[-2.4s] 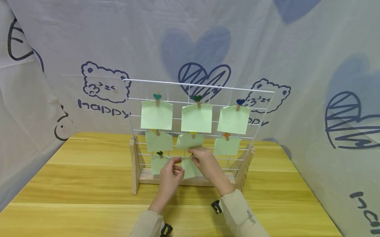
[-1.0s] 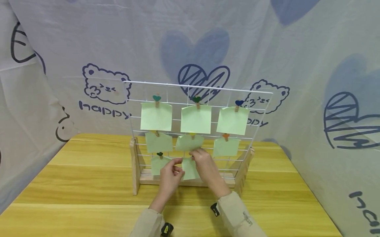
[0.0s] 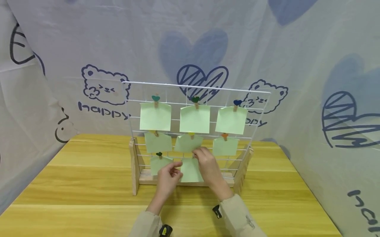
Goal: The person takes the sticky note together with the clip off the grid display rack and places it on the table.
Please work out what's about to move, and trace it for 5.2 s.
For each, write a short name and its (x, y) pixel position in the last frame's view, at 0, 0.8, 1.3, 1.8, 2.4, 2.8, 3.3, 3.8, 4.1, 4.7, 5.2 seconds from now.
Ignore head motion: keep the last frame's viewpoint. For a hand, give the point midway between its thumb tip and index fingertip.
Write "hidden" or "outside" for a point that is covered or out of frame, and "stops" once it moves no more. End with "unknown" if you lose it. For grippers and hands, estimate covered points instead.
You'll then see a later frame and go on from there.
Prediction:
light green sticky note: (191, 170) (194, 174) (196, 176) (201, 179) (206, 184) (211, 189) (216, 192) (224, 199) (228, 200) (233, 206) (234, 209)
wooden clip with white heart: (194, 156) (200, 160) (205, 165) (213, 170) (222, 176) (229, 180) (239, 186) (246, 189) (249, 190) (253, 197) (251, 201)
left hand: (182, 166) (184, 169) (185, 172) (190, 174) (196, 178) (200, 181) (205, 185) (212, 190) (216, 192) (221, 197) (222, 200)
right hand: (192, 153) (198, 156) (203, 160) (212, 166) (219, 171) (226, 175) (235, 180) (243, 183) (246, 184) (249, 191) (247, 195)

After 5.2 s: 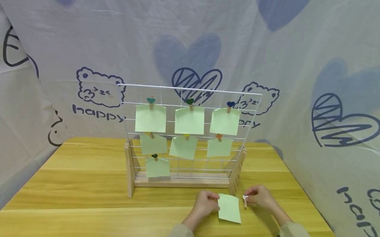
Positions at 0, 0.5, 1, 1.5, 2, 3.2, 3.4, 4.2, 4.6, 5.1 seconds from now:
left hand: (217, 200) (216, 201) (218, 202) (218, 200) (216, 195) (203, 187) (201, 186) (192, 183) (188, 181) (183, 178)
right hand: (242, 194) (241, 196) (241, 196) (241, 196) (241, 192) (223, 185) (219, 184) (205, 180) (197, 178) (190, 176)

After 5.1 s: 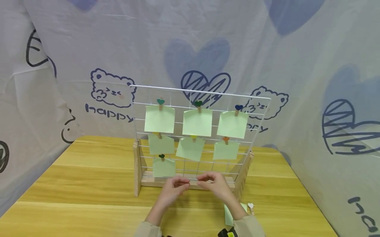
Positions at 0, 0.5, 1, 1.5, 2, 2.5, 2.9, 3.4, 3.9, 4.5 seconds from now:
left hand: (188, 179) (184, 174) (177, 169) (170, 166) (164, 165) (158, 164) (153, 164) (155, 165) (157, 166) (157, 168)
right hand: (196, 177) (188, 173) (182, 166) (177, 163) (171, 160) (165, 155) (164, 154) (162, 154) stops

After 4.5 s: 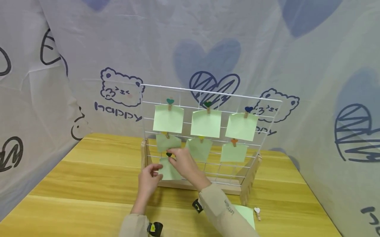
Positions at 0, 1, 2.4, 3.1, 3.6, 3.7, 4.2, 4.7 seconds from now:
light green sticky note: (170, 170) (167, 171) (168, 170) (168, 173) (173, 178) (174, 179) (180, 183) (186, 186)
wooden clip with dark green heart: (169, 155) (167, 157) (169, 155) (171, 159) (175, 164) (177, 165) (185, 168) (201, 169)
left hand: (163, 168) (163, 167) (160, 167) (160, 169) (163, 172) (163, 172) (168, 176) (173, 179)
right hand: (167, 153) (167, 154) (171, 152) (172, 154) (177, 160) (179, 162) (188, 164) (202, 166)

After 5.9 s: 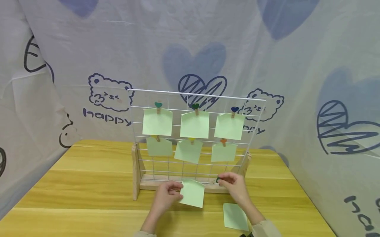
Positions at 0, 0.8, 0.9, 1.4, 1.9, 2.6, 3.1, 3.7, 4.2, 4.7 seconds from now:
light green sticky note: (192, 194) (200, 200) (201, 200) (203, 203) (207, 206) stops
wooden clip with dark green heart: (216, 181) (218, 190) (219, 192) (221, 198) (221, 202) stops
left hand: (182, 188) (190, 195) (191, 195) (194, 198) (196, 198) (195, 199) (194, 196) (198, 191) (202, 184) (204, 178)
right hand: (215, 176) (216, 184) (216, 185) (217, 191) (218, 194) (218, 196) (217, 194) (213, 182) (213, 172) (216, 161)

